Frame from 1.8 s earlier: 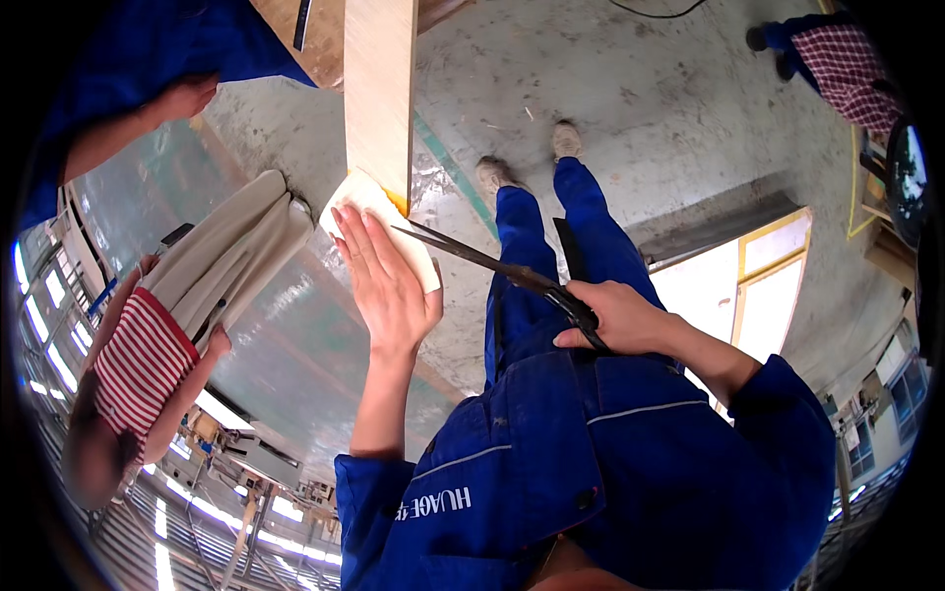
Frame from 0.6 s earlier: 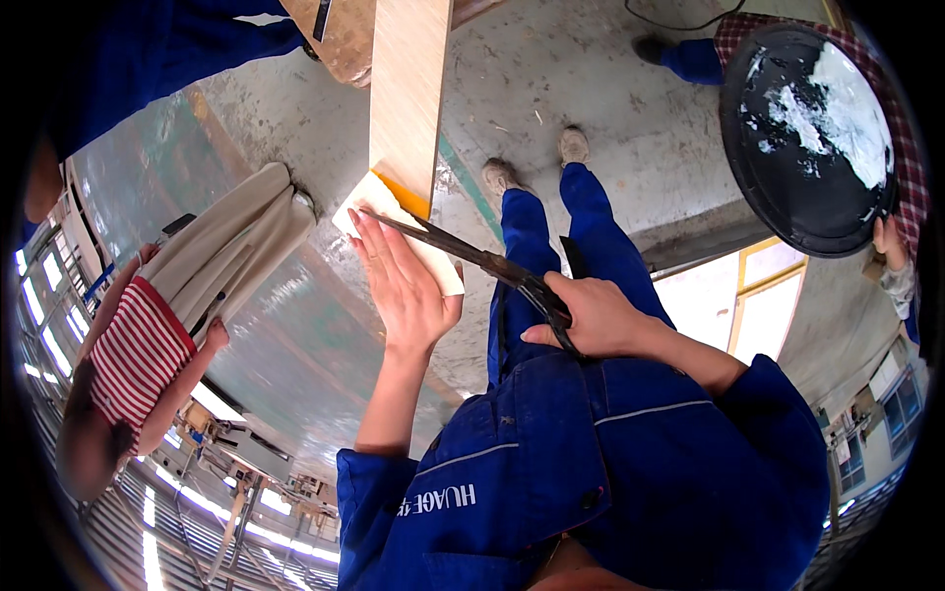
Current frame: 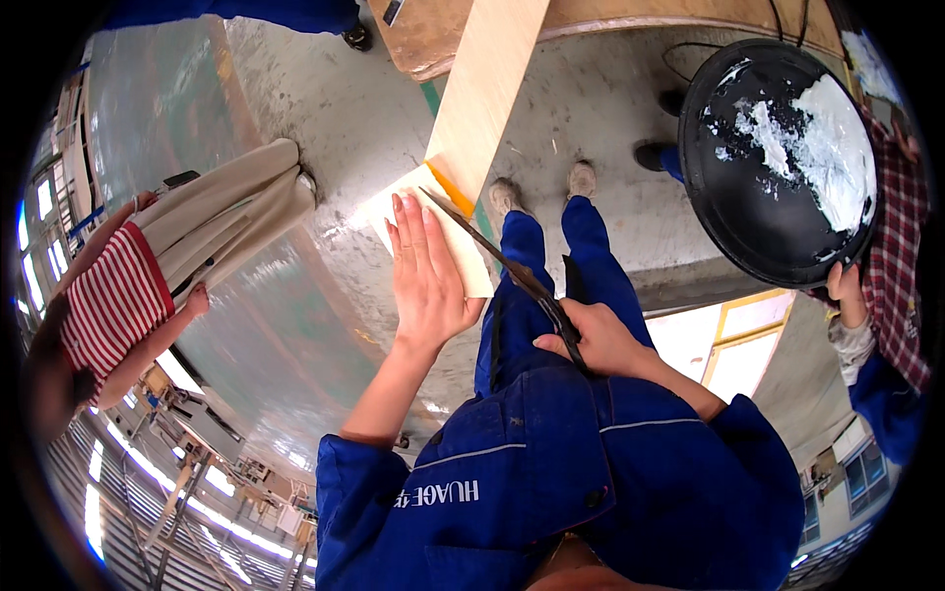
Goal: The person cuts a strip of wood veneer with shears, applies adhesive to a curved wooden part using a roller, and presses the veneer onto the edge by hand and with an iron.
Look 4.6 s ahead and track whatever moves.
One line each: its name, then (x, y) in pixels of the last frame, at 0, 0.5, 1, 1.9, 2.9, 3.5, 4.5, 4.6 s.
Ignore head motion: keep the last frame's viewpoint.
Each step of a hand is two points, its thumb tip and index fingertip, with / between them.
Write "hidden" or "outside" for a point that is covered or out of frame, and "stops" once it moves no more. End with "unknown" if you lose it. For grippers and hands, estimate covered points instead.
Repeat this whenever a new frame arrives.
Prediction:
large black shears: (517, 272) (539, 259) (552, 257) (546, 142) (598, 191) (550, 159) (558, 151) (559, 151)
pale wood veneer strip: (425, 232) (448, 230) (462, 242) (469, 242) (474, 242) (478, 248) stops
left hand: (479, 267)/(424, 209) (506, 261)/(448, 199) (529, 269)/(467, 207) (531, 271)/(482, 215) (530, 274)/(482, 218) (533, 279)/(479, 226) (531, 287)/(488, 226) (531, 287)/(488, 226)
right hand: (533, 347)/(568, 332) (549, 334)/(581, 317) (560, 331)/(589, 319) (532, 235)/(559, 222) (558, 270)/(573, 255) (523, 249)/(540, 232) stops

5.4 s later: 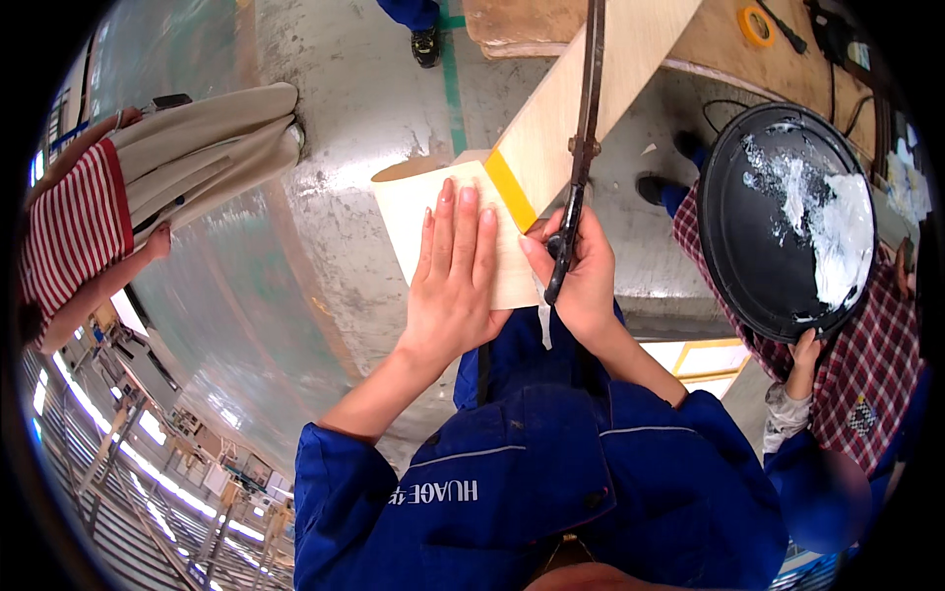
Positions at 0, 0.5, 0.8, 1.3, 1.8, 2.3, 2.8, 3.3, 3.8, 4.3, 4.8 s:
large black shears: (585, 148) (605, 147) (608, 145) (618, 145) (624, 265) (638, 262) (627, 284) (633, 294) (630, 301) (629, 290) (628, 284)
pale wood veneer strip: (450, 236) (458, 236) (461, 234) (493, 237) (389, 228) (452, 206) (488, 225) (476, 211) (463, 221) (497, 211) (494, 205)
left hand: (507, 283)/(483, 207) (501, 274)/(500, 208) (527, 314)/(529, 263) (484, 271)/(504, 234) (464, 254)/(467, 237) (505, 236)/(510, 222) (540, 240)/(550, 223) (540, 228)/(542, 213) (552, 244)/(557, 237) (554, 235)/(559, 226) (558, 229)/(567, 228)
right hand: (520, 242)/(544, 231) (538, 241)/(563, 228) (544, 241)/(567, 230) (559, 252)/(583, 240) (617, 347)/(613, 333) (625, 339)/(622, 322) (625, 357)/(616, 344) (625, 349)/(611, 344) (624, 353)/(617, 354) (625, 345)/(609, 342) (625, 336)/(606, 330)

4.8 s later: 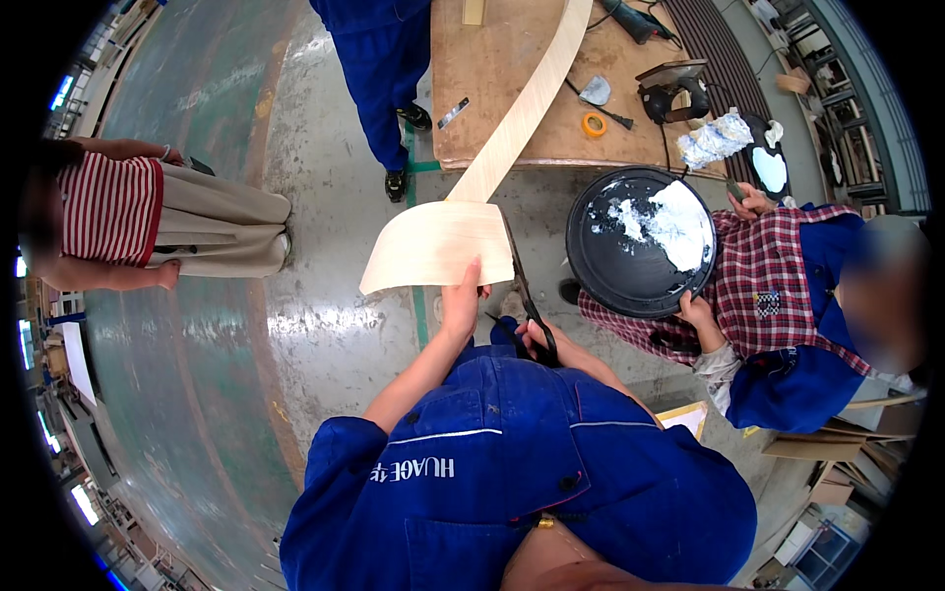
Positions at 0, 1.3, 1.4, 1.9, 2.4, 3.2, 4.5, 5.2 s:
large black shears: (524, 290) (515, 288) (515, 288) (514, 283) (513, 280) (512, 282) (535, 128) (535, 128)
pale wood veneer strip: (437, 245) (437, 248) (438, 248) (438, 247) (438, 247) (437, 250) (405, 286) (428, 257)
left hand: (474, 258)/(481, 260) (474, 262)/(476, 261) (474, 262)/(476, 261) (474, 261)/(478, 262) (473, 260)/(478, 261) (474, 264)/(478, 263) (424, 302)/(437, 309) (430, 219)/(434, 206)
right hand: (528, 320)/(520, 334) (520, 321)/(527, 341) (519, 322)/(527, 342) (518, 322)/(526, 342) (516, 322)/(523, 341) (514, 316)/(522, 334) (459, 272)/(454, 276) (451, 262)/(449, 268)

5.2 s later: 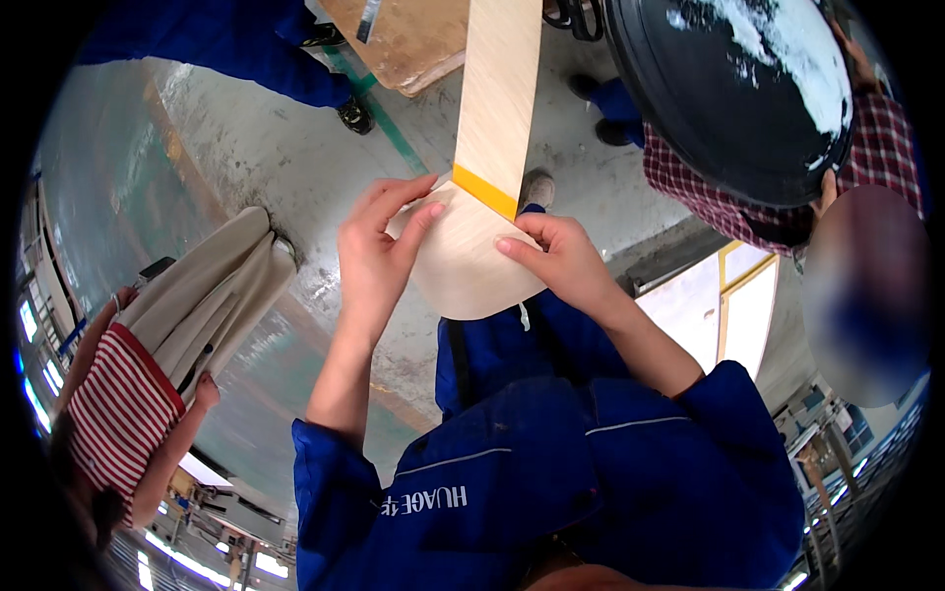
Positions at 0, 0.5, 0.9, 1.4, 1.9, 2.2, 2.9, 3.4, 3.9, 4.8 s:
pale wood veneer strip: (465, 259) (474, 270) (508, 257) (552, 240) (570, 251) (549, 241) (533, 244) (532, 229) (512, 231) (517, 231)
left hand: (437, 206)/(431, 181) (442, 219)/(440, 198) (477, 205)/(474, 186) (521, 184)/(519, 170) (536, 211)/(564, 185) (553, 249)/(566, 199) (564, 242)/(554, 186) (539, 213)/(499, 171) (585, 235)/(550, 183) (587, 231)/(546, 182)
right hand: (499, 245)/(497, 243) (512, 247)/(507, 256) (543, 235)/(541, 250) (584, 223)/(580, 236) (595, 224)/(589, 235) (599, 217)/(592, 229) (585, 190)/(577, 182) (574, 179)/(566, 176) (564, 166)/(555, 167) (559, 172)/(553, 173)

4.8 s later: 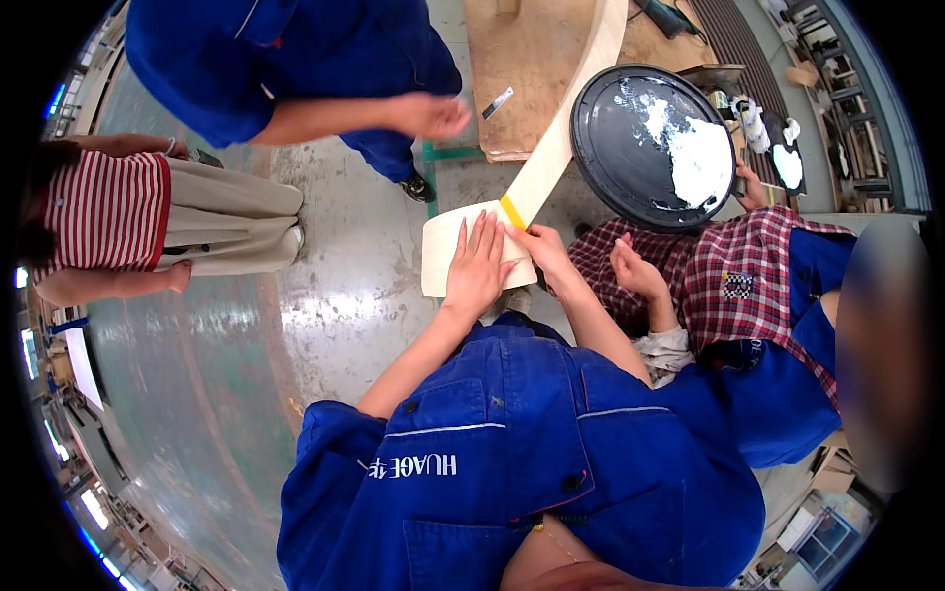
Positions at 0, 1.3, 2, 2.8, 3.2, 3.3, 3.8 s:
pale wood veneer strip: (472, 251) (478, 254) (474, 256) (430, 255) (433, 257) (439, 255) (441, 262)
left hand: (511, 265)/(498, 223) (513, 273)/(494, 229) (503, 283)/(496, 240) (484, 274)/(485, 238) (479, 225)/(482, 218) stops
right hand: (508, 228)/(507, 236) (510, 243)/(509, 250) (514, 249)/(515, 258) (511, 269)/(512, 277) (518, 271)/(521, 279) (519, 270)/(521, 278) (514, 277)/(519, 283)

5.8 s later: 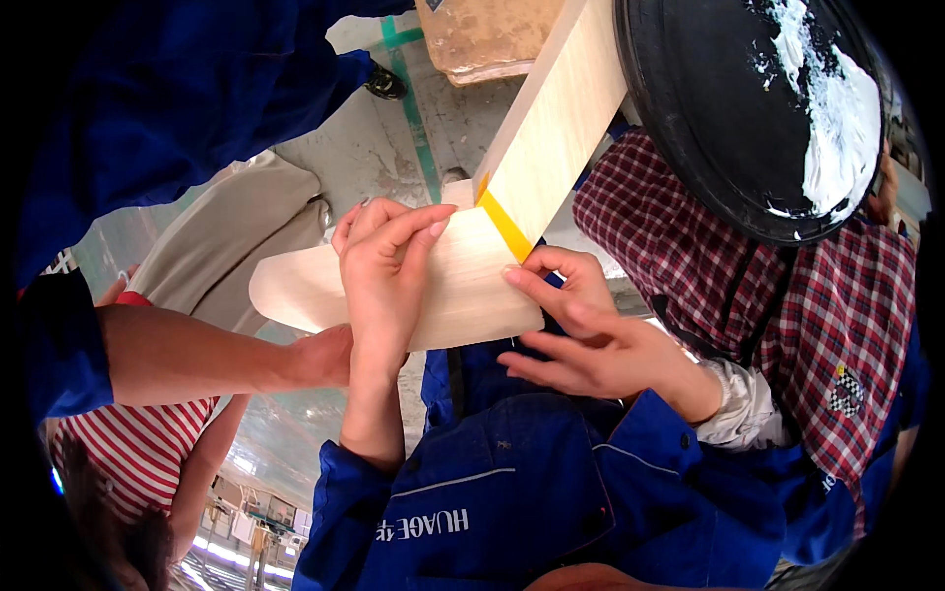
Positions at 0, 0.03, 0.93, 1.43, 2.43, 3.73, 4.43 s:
pale wood veneer strip: (421, 284) (420, 283) (441, 276) (441, 284) (446, 283) (454, 283) (456, 279)
left hand: (438, 222)/(445, 210) (439, 223)/(446, 211) (447, 229)/(448, 223) (449, 239)/(448, 232) (448, 246)/(449, 235) (504, 299)/(472, 249) (486, 273)/(469, 230)
right hand: (524, 310)/(514, 280) (525, 304)/(516, 281) (518, 283)/(528, 284) (517, 288)/(531, 291) (513, 292)/(532, 299) (515, 279)/(530, 294) (563, 296)/(550, 265)

